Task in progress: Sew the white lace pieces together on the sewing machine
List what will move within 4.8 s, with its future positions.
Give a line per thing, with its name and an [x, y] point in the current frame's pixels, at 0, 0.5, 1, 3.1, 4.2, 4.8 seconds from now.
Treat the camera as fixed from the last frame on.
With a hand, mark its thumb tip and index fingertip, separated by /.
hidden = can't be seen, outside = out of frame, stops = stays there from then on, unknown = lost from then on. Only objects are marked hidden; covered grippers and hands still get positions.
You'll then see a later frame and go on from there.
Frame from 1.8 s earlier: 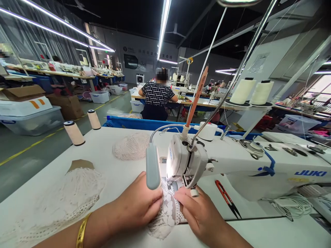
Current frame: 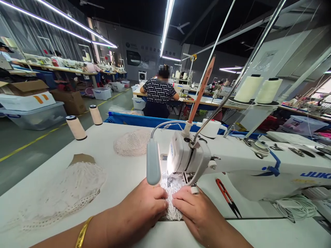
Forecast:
white lace piece: [172, 198] [170, 189] [167, 180] hidden hidden hidden
left hand: [163, 204]/[166, 213] [160, 209]/[165, 215] [167, 186]/[167, 195] unknown
right hand: [185, 206]/[171, 209] [183, 209]/[171, 210] [185, 198]/[169, 189] [168, 202]/[169, 198] [173, 196]/[172, 205] [173, 193]/[173, 197]

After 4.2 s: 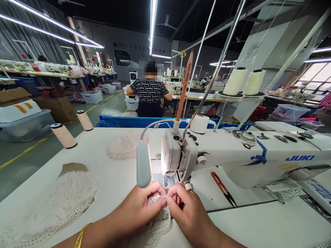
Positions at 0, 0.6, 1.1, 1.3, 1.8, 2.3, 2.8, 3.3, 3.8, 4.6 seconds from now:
white lace piece: [158, 219] [157, 220] [160, 219] [160, 213] [161, 209] [161, 203] [162, 189] [160, 188] [161, 195] [162, 190]
left hand: [166, 200]/[165, 203] [159, 193]/[160, 191] [161, 199]/[167, 201] [160, 195]/[166, 196] [161, 193]/[166, 194] [161, 198]/[163, 196] [155, 192]/[157, 199] [161, 193]/[162, 196] [162, 199]/[162, 209] [163, 201]/[167, 208]
right hand: [169, 196]/[170, 205] [171, 192]/[171, 196] [175, 195]/[170, 204] [176, 195]/[168, 197] [177, 194]/[167, 194] [177, 194]/[167, 190] [172, 189]/[172, 199] [171, 188]/[170, 197] [174, 199]/[173, 212] [178, 196]/[172, 204]

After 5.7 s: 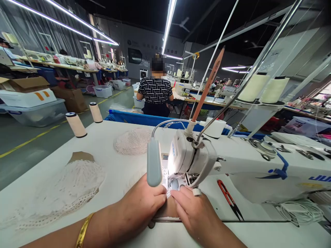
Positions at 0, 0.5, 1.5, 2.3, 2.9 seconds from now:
white lace piece: [165, 187] [165, 182] [172, 193] [172, 192] [169, 185]
left hand: [161, 199]/[166, 207] [162, 189]/[166, 194] [165, 209]/[170, 215] [163, 201]/[169, 206] [164, 190]/[169, 195]
right hand: [182, 199]/[171, 200] [181, 195]/[170, 195] [185, 200]/[180, 205] [185, 200]/[173, 200] [183, 200]/[170, 199]

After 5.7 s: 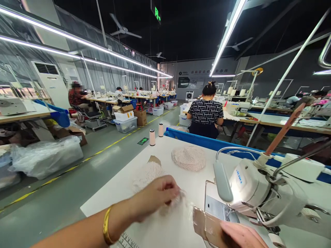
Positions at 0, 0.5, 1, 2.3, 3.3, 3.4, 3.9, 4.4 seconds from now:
white lace piece: [173, 214] outside outside outside outside outside outside outside
left hand: [185, 193]/[175, 196] outside [233, 229]/[217, 223] [231, 225]/[241, 238] [229, 223]/[238, 237] [233, 240]/outside [220, 218]/[226, 223] [226, 218]/[231, 229]

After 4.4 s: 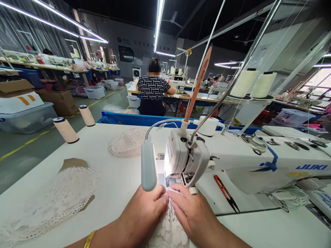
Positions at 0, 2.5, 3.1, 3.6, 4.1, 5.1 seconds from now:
white lace piece: [170, 222] [169, 194] [172, 196] [171, 201] [170, 193] [170, 188]
left hand: [163, 197]/[168, 203] [160, 199]/[160, 207] [170, 205]/[163, 215] [165, 220]/[166, 231] [163, 204]/[165, 214] [161, 199]/[165, 208]
right hand: [177, 199]/[169, 200] [180, 189]/[176, 194] [180, 194]/[176, 199] [177, 229]/[182, 232] [176, 216]/[179, 218] [177, 199]/[172, 208]

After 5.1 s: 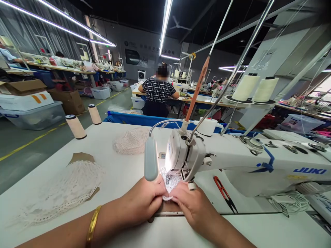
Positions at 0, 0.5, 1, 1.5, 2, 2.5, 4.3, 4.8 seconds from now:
white lace piece: [170, 185] [169, 185] [168, 180] [166, 177] [164, 198] [169, 210] [167, 177] [163, 183]
left hand: [161, 195]/[164, 204] [161, 199]/[168, 207] [162, 189]/[164, 196] unknown
right hand: [176, 196]/[171, 204] [177, 204]/[170, 205] [177, 197]/[168, 194] [177, 193]/[168, 181] [176, 203]/[163, 198] [185, 198]/[177, 205] [184, 193]/[168, 185] unknown

